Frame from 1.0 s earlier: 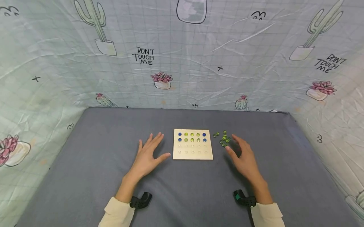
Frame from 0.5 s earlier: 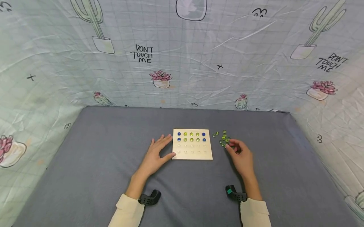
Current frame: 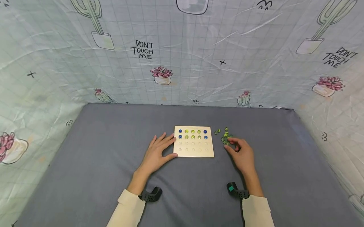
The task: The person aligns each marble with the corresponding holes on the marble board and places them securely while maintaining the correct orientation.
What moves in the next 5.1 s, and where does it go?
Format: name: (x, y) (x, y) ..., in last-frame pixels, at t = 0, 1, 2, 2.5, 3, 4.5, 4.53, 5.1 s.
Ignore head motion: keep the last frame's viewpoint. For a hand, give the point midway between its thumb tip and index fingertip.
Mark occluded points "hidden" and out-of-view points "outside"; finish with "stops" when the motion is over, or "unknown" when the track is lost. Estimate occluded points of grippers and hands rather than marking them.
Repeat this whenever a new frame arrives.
green glass marble: (227, 143) (227, 143) (224, 142) (211, 141) (197, 138) (182, 142) stops
right hand: (226, 144) (225, 143) (222, 142) (209, 141) (195, 138) (180, 142) stops

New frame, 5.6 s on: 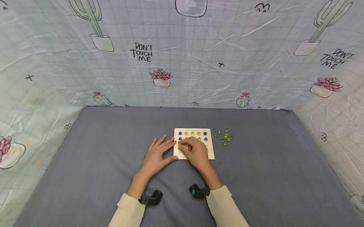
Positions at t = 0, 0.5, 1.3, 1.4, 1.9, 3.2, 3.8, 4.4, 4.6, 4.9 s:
right hand: (177, 145) (178, 144) (189, 140) (192, 140) (211, 138) (224, 142) stops

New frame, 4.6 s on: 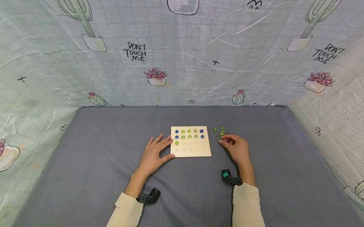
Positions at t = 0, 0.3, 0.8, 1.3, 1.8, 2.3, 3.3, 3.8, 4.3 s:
green glass marble: (221, 139) (221, 139) (219, 135) (211, 134) (204, 135) (197, 136) (185, 141) stops
right hand: (220, 140) (220, 140) (218, 136) (209, 135) (203, 135) (195, 137) (184, 142) stops

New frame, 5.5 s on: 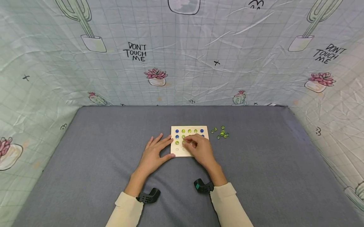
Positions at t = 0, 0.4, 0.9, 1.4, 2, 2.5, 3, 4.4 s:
right hand: (182, 142) (187, 138) (195, 135) (205, 133) (211, 135) (215, 136) (218, 137) (217, 139)

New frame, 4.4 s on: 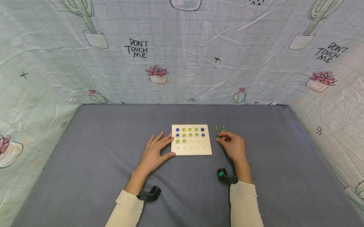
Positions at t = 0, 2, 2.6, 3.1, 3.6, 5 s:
green glass marble: (218, 136) (195, 139) (192, 140) stops
right hand: (217, 137) (193, 141) (190, 141) (190, 142) (190, 142) (204, 135)

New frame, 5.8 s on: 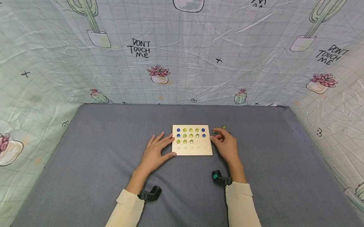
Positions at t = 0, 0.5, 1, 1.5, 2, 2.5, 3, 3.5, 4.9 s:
green glass marble: (214, 131) (214, 131) (214, 131) (214, 131) (213, 133) (212, 134) (207, 136) (201, 138) (198, 141)
right hand: (211, 133) (211, 133) (212, 132) (212, 132) (212, 135) (211, 135) (206, 137) (200, 140) (197, 142)

